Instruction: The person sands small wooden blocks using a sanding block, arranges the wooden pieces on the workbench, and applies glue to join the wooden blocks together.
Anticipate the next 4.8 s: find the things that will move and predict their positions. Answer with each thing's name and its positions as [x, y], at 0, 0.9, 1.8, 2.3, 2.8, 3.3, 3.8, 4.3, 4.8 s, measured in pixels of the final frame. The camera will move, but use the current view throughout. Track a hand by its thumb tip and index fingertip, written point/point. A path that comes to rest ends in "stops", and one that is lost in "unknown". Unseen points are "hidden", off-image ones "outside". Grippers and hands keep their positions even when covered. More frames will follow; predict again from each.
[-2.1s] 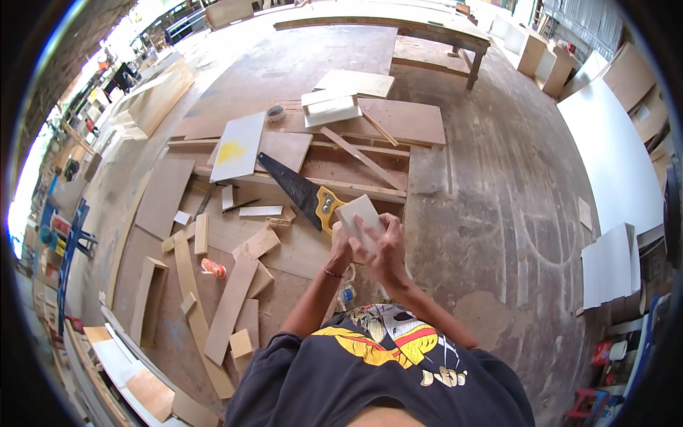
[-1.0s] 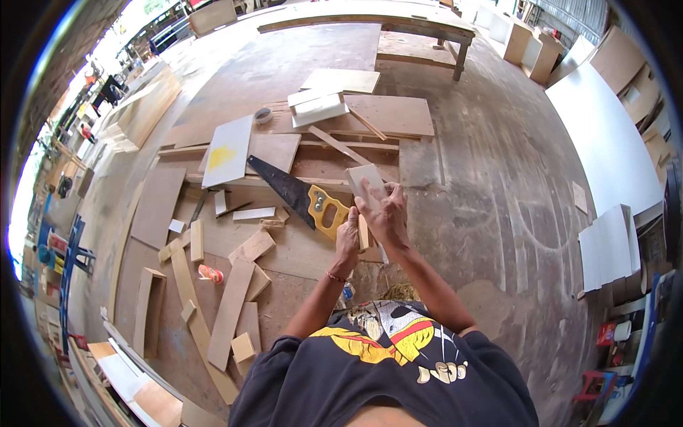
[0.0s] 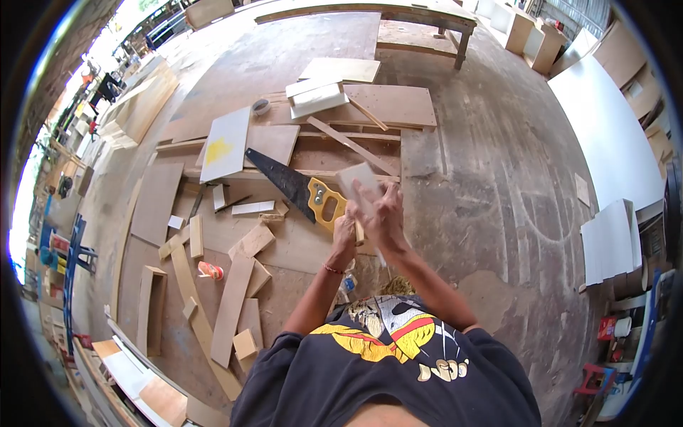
long white-backed sanding block: [363, 192] [367, 197] [391, 216] [376, 216] [366, 217] [345, 211] [320, 219] [329, 249] [328, 297]
small square wooden block: [359, 230] [361, 233] [371, 226] [364, 230] [359, 240] [354, 251] [344, 250] hidden hidden
left hand: [351, 202]/[364, 214] [350, 207]/[365, 219] [373, 221]/[373, 212] [366, 234]/[363, 208] [365, 240]/[365, 219] [355, 255]/[348, 231] [347, 253]/[333, 236] [359, 261]/[345, 251] [355, 292]/[339, 288]
right hand: [354, 204]/[360, 180] [357, 208]/[365, 185] [390, 192]/[380, 187] [365, 219]/[372, 201] [357, 229]/[363, 206] [337, 216]/[339, 195] [317, 225]/[312, 208] [333, 260]/[319, 245] [334, 306]/[316, 296]

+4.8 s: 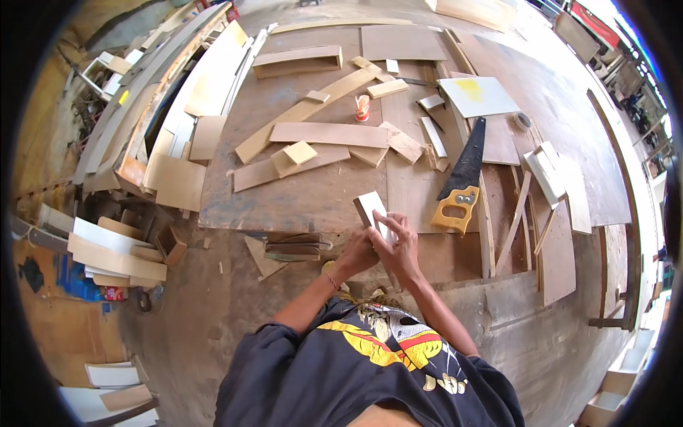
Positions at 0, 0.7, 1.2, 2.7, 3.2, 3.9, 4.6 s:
long white-backed sanding block: [378, 224] [326, 168] [293, 152] [321, 140] [309, 142] [326, 139] [319, 136]
left hand: [382, 252]/[383, 236] [342, 200]/[341, 182] [307, 186]/[310, 169] [325, 170]/[323, 155] [324, 174]/[322, 162] [331, 172]/[325, 154] [326, 173]/[321, 155]
right hand: [370, 232]/[377, 212] [318, 177]/[324, 158] [283, 159]/[291, 142] [311, 143]/[317, 130] [303, 151]/[305, 134] [319, 141]/[323, 129] [310, 140]/[314, 127]

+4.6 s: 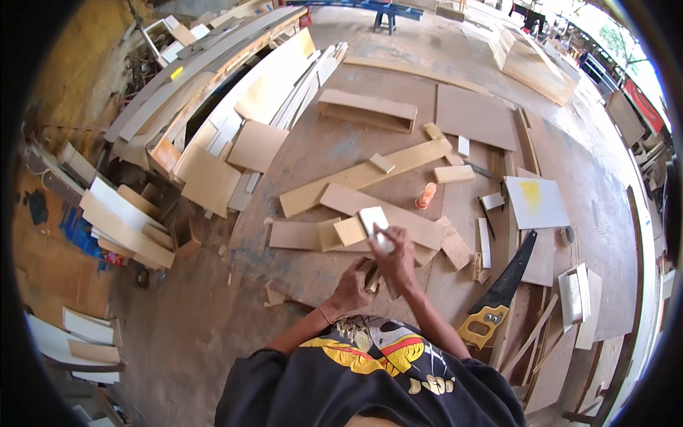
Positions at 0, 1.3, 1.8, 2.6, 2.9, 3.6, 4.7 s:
long white-backed sanding block: [380, 237] [404, 278] stops
small square wooden block: hidden [314, 227] [305, 235] [338, 230] [342, 227] [346, 224] [347, 230]
small square wooden block: [350, 231] [368, 221] [354, 228] [370, 225] [366, 218] [359, 217] [355, 226]
small square wooden block: hidden [330, 235] [330, 235] [368, 230] [361, 221] [354, 220] [351, 228]
left hand: [376, 281]/[377, 262] [320, 244]/[300, 210] [311, 250]/[297, 217] [345, 245]/[326, 212] [342, 228]/[335, 213] [337, 221]/[351, 216] [335, 221]/[358, 223]
right hand: [370, 242]/[377, 225] [365, 238]/[375, 215] [348, 240]/[366, 224] [362, 238]/[384, 222] [366, 217]/[361, 219] [356, 233]/[371, 205] [358, 251]/[360, 212]

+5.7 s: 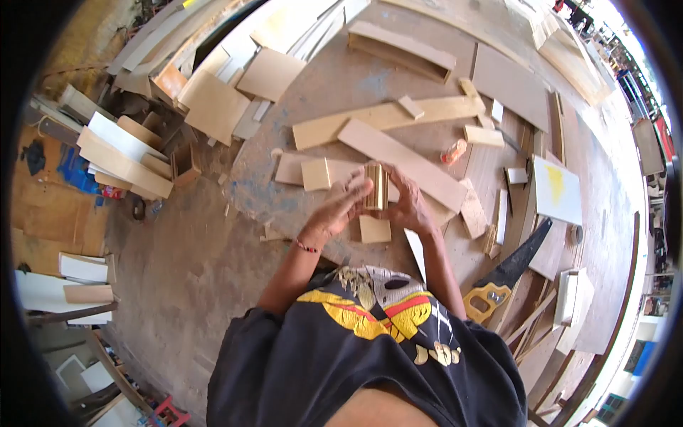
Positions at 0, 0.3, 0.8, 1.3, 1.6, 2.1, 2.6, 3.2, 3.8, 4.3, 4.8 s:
small square wooden block: [375, 228] [375, 228] [378, 206] [369, 200] [375, 199] [379, 205] [373, 200] [364, 184] [377, 177] [380, 182] [388, 188]
small square wooden block: [370, 187] [355, 190] [340, 195] [350, 198] [352, 198] [361, 205] [357, 200] [350, 183] [361, 174] [363, 180] [371, 186]
small square wooden block: [381, 187] [362, 189] [349, 193] [361, 199] [366, 197] [373, 204] [368, 200] [358, 183] [371, 175] [374, 181] [382, 186]
small square wooden block: [376, 187] [358, 190] [344, 194] [355, 199] [359, 199] [367, 205] [362, 200] [354, 183] [365, 175] [368, 181] [376, 186]
small square wooden block: [316, 174] [316, 174] [316, 174] [316, 174] [316, 174] [316, 174] [316, 174] [329, 169] [355, 171] [358, 179] [367, 184]
left hand: [368, 184]/[373, 171] [359, 184]/[357, 178] [337, 184]/[347, 186] [341, 187]/[363, 187] [349, 194]/[367, 187] [371, 204]/[373, 182] [364, 199]/[362, 187] [336, 193]/[322, 151] [363, 202]/[357, 157] [354, 176]/[353, 157] [363, 180]/[373, 172]
right hand: [369, 212]/[375, 163] [367, 217]/[378, 175] [377, 225]/[375, 187] [367, 228]/[355, 182] [364, 229]/[372, 163] [367, 230]/[382, 159] [359, 227]/[371, 160] [350, 210]/[365, 156] [356, 203]/[380, 143] [359, 212]/[381, 146] [365, 216]/[387, 150]

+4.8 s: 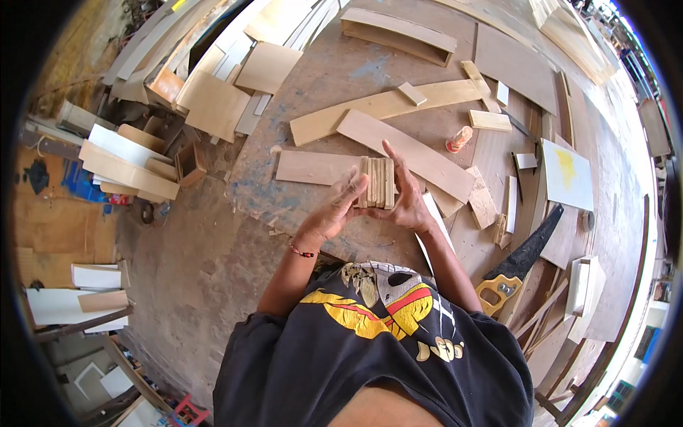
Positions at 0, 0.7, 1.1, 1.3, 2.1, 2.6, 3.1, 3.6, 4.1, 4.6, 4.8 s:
small square wooden block: [388, 184] [369, 182] [385, 159] [381, 152] [385, 143] [395, 141] [405, 140] [410, 129] stops
left hand: [360, 178]/[372, 168] [376, 177]/[379, 178] [385, 147]/[388, 157] [381, 139]/[387, 147] [381, 135]/[390, 141] [391, 137]/[383, 129] [418, 159]/[409, 138] [431, 189]/[433, 178] [453, 208]/[453, 195] [490, 209]/[485, 210] [493, 199]/[494, 201]
right hand: [365, 214]/[385, 144] [368, 209]/[391, 145] [374, 177]/[402, 124] [376, 171]/[403, 119] [383, 157]/[413, 113] [396, 147]/[421, 111] [431, 172]/[449, 159] [469, 199]/[475, 194] [459, 198]/[465, 197] [504, 212]/[503, 212] [514, 221]/[519, 220]

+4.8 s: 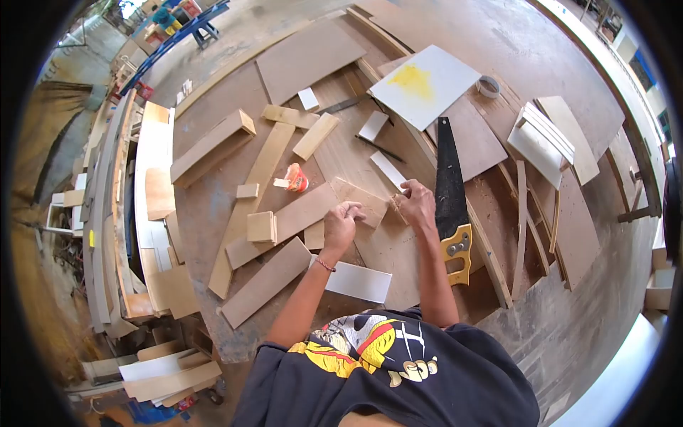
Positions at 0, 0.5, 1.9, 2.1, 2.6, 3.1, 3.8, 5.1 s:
short pinkish plywood board: [361, 202] [361, 202] [376, 192] [370, 188] [360, 203] stops
short tan plywood board: [315, 235] [315, 235] [315, 235] [315, 235] [319, 235] [348, 222] [348, 215] [348, 215]
thick pale rectangular wood block: [316, 136] [316, 136] [316, 136] [316, 136] [316, 136] [316, 136] [314, 135] [324, 200]
small wooden offcut blocks: [399, 205] [397, 195] [262, 203] stops
left hand: [355, 208]/[360, 206] [358, 217]/[357, 206] [341, 226]/[343, 218] [320, 231]/[319, 222] [306, 238]/[302, 225] [325, 224]/[323, 214] [310, 182]/[304, 173] [286, 282]/[268, 267]
right hand: [397, 197]/[403, 188] [400, 203]/[405, 187] [394, 190]/[384, 196] [384, 202]/[382, 197] [340, 247]/[331, 213] [353, 224]/[355, 188] [311, 153]/[294, 135] [325, 291]/[306, 250]

